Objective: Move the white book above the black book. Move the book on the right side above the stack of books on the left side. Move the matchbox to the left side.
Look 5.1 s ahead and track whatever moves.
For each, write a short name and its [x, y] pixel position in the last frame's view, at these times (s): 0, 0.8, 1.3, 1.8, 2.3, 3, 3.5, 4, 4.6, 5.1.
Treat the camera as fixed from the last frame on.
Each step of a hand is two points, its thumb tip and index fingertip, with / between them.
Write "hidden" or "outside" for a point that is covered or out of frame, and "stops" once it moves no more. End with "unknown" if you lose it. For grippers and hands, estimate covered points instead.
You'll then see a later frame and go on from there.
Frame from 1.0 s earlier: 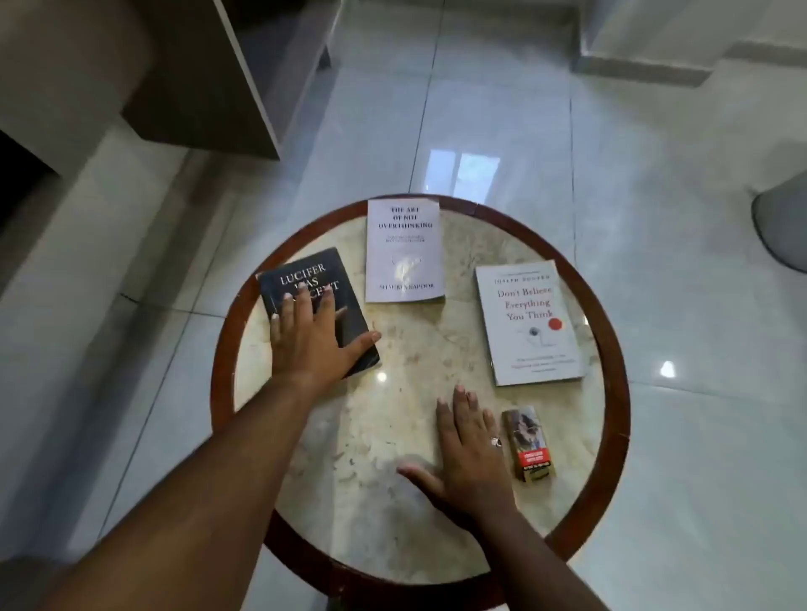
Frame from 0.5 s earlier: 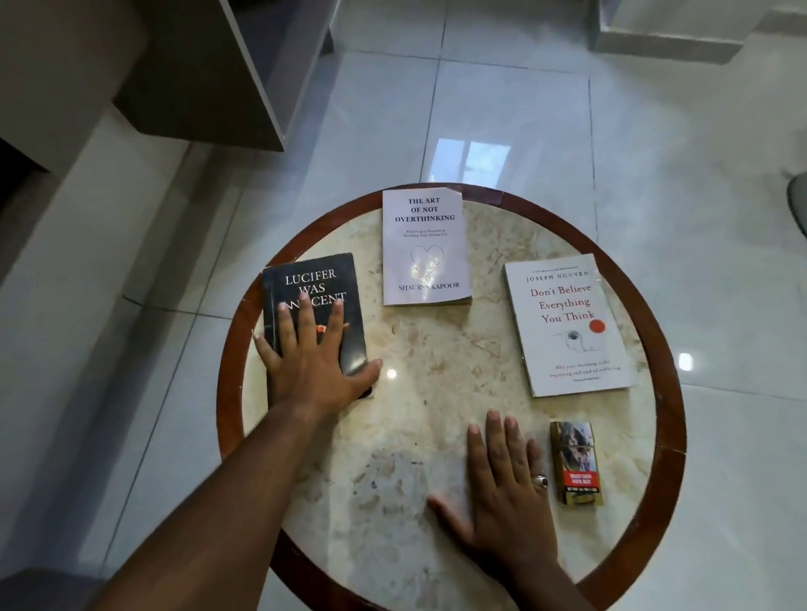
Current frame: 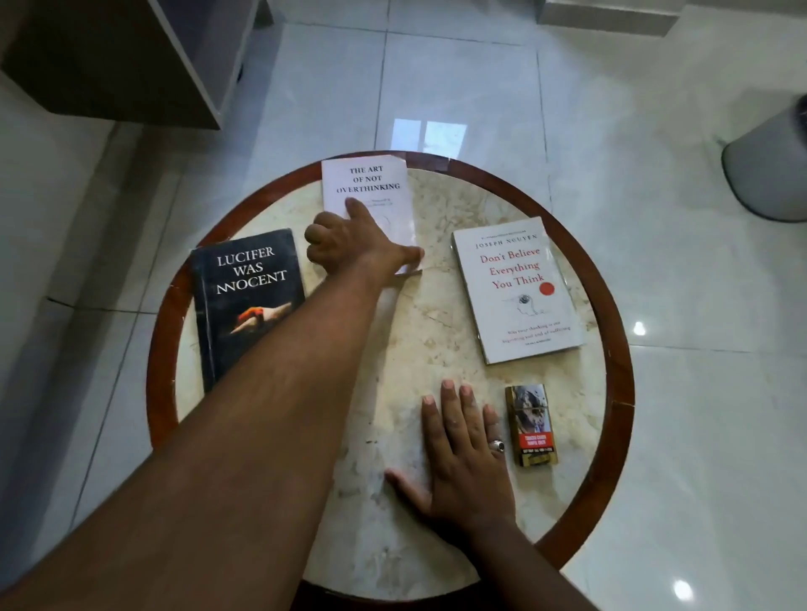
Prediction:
black book "Lucifer Was Innocent": [251, 309] [251, 309] [251, 309] [251, 309] [251, 309] [251, 309] hidden hidden hidden [298, 166]
white book "The Art of Not Overthinking": [369, 214] [246, 311] [258, 309] [259, 313] [259, 313] [259, 313] [259, 313] hidden hidden hidden
white book "Don't Believe Everything You Think": [517, 290] [517, 290] [517, 290] [517, 290] [453, 257] [405, 254] [247, 297] [260, 305] [278, 308] [323, 262]
left hand: [423, 255]/[350, 211] [318, 328]/[192, 290] [326, 328]/[220, 311] [544, 299]/[486, 242] [502, 326]/[479, 243] [456, 290]/[368, 216] [309, 299]/[179, 266] [335, 313]/[213, 299] [242, 264]/[217, 303] [276, 207]/[265, 213]

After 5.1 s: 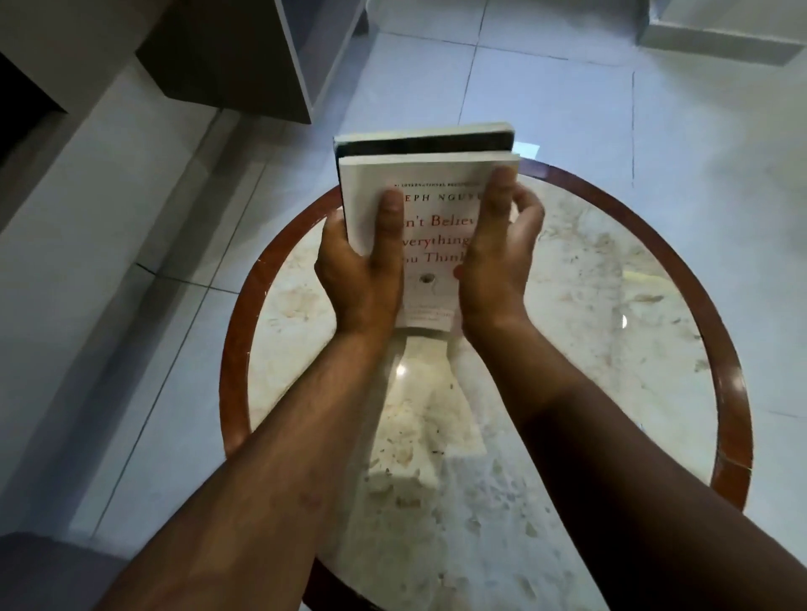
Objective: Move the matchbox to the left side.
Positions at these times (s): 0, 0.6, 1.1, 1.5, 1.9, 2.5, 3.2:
black book "Lucifer Was Innocent": [426, 144] [484, 163] [623, 211] [629, 224] [635, 301] stops
white book "Don't Believe Everything You Think": [429, 249] [472, 273] [619, 297] [620, 303] [644, 304] stops
small matchbox with red label: [628, 463] [628, 463] [628, 463] [628, 463] [635, 469] [400, 404] [344, 348]
left hand: [402, 181]/[378, 191] [445, 215]/[432, 225] [587, 243]/[567, 271] [597, 257]/[576, 290] [696, 543]/[602, 395] [405, 457]/[389, 354] [355, 406]/[323, 284]
right hand: [508, 169]/[496, 187] [557, 223]/[508, 240] [684, 241]/[662, 270] [684, 253]/[666, 290] [703, 436]/[699, 414] [496, 499]/[544, 432] [467, 497]/[519, 420]

